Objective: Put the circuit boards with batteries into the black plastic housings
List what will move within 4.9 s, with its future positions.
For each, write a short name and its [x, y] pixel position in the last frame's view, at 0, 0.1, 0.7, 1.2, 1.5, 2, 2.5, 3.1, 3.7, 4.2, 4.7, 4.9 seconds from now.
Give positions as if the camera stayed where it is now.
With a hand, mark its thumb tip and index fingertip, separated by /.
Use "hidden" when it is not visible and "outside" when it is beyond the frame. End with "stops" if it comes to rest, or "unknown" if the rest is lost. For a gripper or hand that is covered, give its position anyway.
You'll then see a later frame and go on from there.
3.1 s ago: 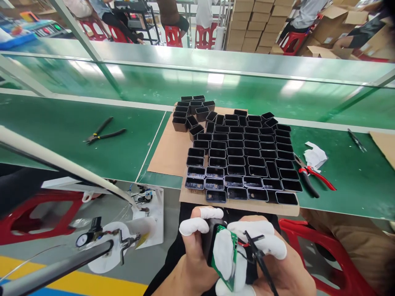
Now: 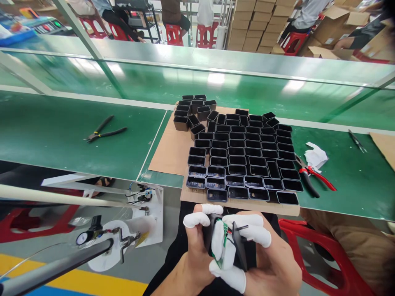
black plastic housing: hidden [209, 233] [210, 233] [214, 249] [213, 242] [227, 240] [250, 247] outside outside outside [231, 259] [263, 282]
green circuit board with wired black cap: [223, 244] [223, 244] [223, 241] [218, 242] [213, 228] hidden hidden hidden hidden outside [243, 253] outside
right hand: [218, 252]/[231, 235] [218, 253]/[231, 234] [219, 248]/[228, 232] [218, 277]/[228, 213] [230, 273]/[235, 232] [244, 262]/[242, 216] [266, 246]/[249, 206] outside/[215, 245] unknown

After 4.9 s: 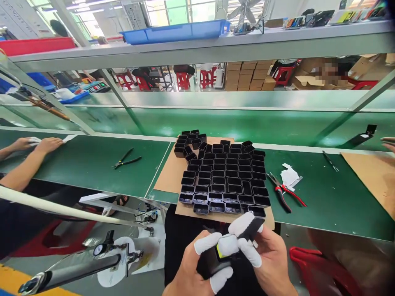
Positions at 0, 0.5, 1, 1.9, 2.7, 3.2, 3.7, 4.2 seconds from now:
black plastic housing: [213, 260] [209, 238] [189, 242] [189, 243] [194, 236] [196, 232] [194, 236] [190, 235]
green circuit board with wired black cap: [227, 246] [233, 249] [207, 254] [205, 251] [204, 240] [215, 239] [205, 244] [204, 242]
left hand: [217, 268]/[210, 237] [204, 241]/[201, 230] [192, 241]/[184, 240] [190, 246]/[183, 243] [196, 242]/[187, 234] [195, 236]/[187, 224] [197, 240]/[184, 227] [196, 245]/[184, 233]
right hand: [234, 246]/[235, 232] [231, 271]/[263, 222] [210, 277]/[234, 232] [201, 270]/[232, 226] [197, 250]/[221, 211] [214, 251]/[248, 217] [202, 256]/[237, 217] [200, 265]/[235, 219]

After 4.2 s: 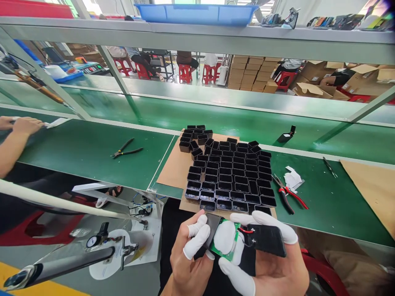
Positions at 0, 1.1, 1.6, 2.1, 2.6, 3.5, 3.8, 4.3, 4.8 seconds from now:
black plastic housing: [208, 231] [207, 237] [215, 242] [217, 236] [213, 220] [217, 224] [220, 235] [219, 235] [210, 251]
green circuit board with wired black cap: [226, 239] [222, 235] [213, 217] [214, 212] hidden hidden hidden hidden [208, 238]
left hand: [211, 242]/[206, 229] [214, 241]/[207, 229] [219, 248]/[200, 205] [209, 264]/[204, 210] [209, 226]/[205, 210] [217, 230]/[207, 215] [225, 245]/[207, 224] [227, 247]/[205, 225] [216, 256]/[200, 225]
right hand: [223, 263]/[259, 217] [218, 244]/[241, 211] [221, 262]/[233, 208] [227, 274]/[225, 216] [222, 222]/[215, 201] [226, 223]/[223, 206] [225, 217]/[218, 213] [222, 222]/[218, 212] [219, 259]/[233, 243]

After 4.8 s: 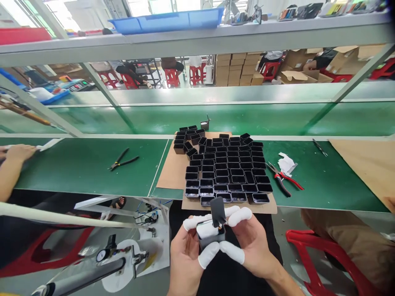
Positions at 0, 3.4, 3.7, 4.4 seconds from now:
black plastic housing: [211, 241] hidden [191, 200] [186, 208]
green circuit board with wired black cap: [208, 229] hidden [200, 201] [197, 208]
red-handled needle-nose pliers: [281, 178] [292, 178] [264, 221] [238, 216]
right hand: [220, 247]/[230, 230] [290, 182]/[289, 187] [264, 232]/[260, 226] [236, 221]/[238, 226]

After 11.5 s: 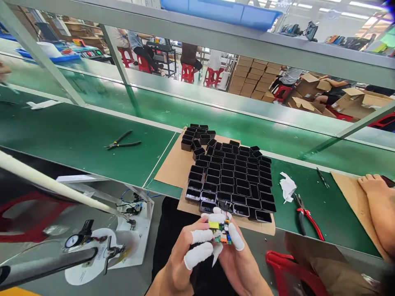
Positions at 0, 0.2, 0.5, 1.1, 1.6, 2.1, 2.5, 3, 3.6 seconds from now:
black plastic housing: [201, 238] [199, 238] [202, 232] [209, 241] [184, 220] [147, 252] [141, 274] [215, 263] [264, 242]
green circuit board with wired black cap: [218, 230] [229, 223] [228, 222] [232, 219] [274, 215] [294, 251] [285, 273] [273, 295] [324, 251]
left hand: [209, 254]/[210, 248] [223, 236]/[205, 220] [224, 226]/[207, 215] [227, 234]/[213, 222] [178, 223]/[186, 207] [140, 259]/[152, 235] outside/[143, 252] outside/[209, 233] [275, 282]/[248, 206]
right hand: [228, 226]/[218, 212] [236, 231]/[227, 205] [236, 232]/[229, 209] [220, 227]/[229, 207] [280, 208]/[270, 202] [312, 252]/[294, 234] [290, 285]/[290, 251] [295, 284]/[267, 243] outside/[321, 223]

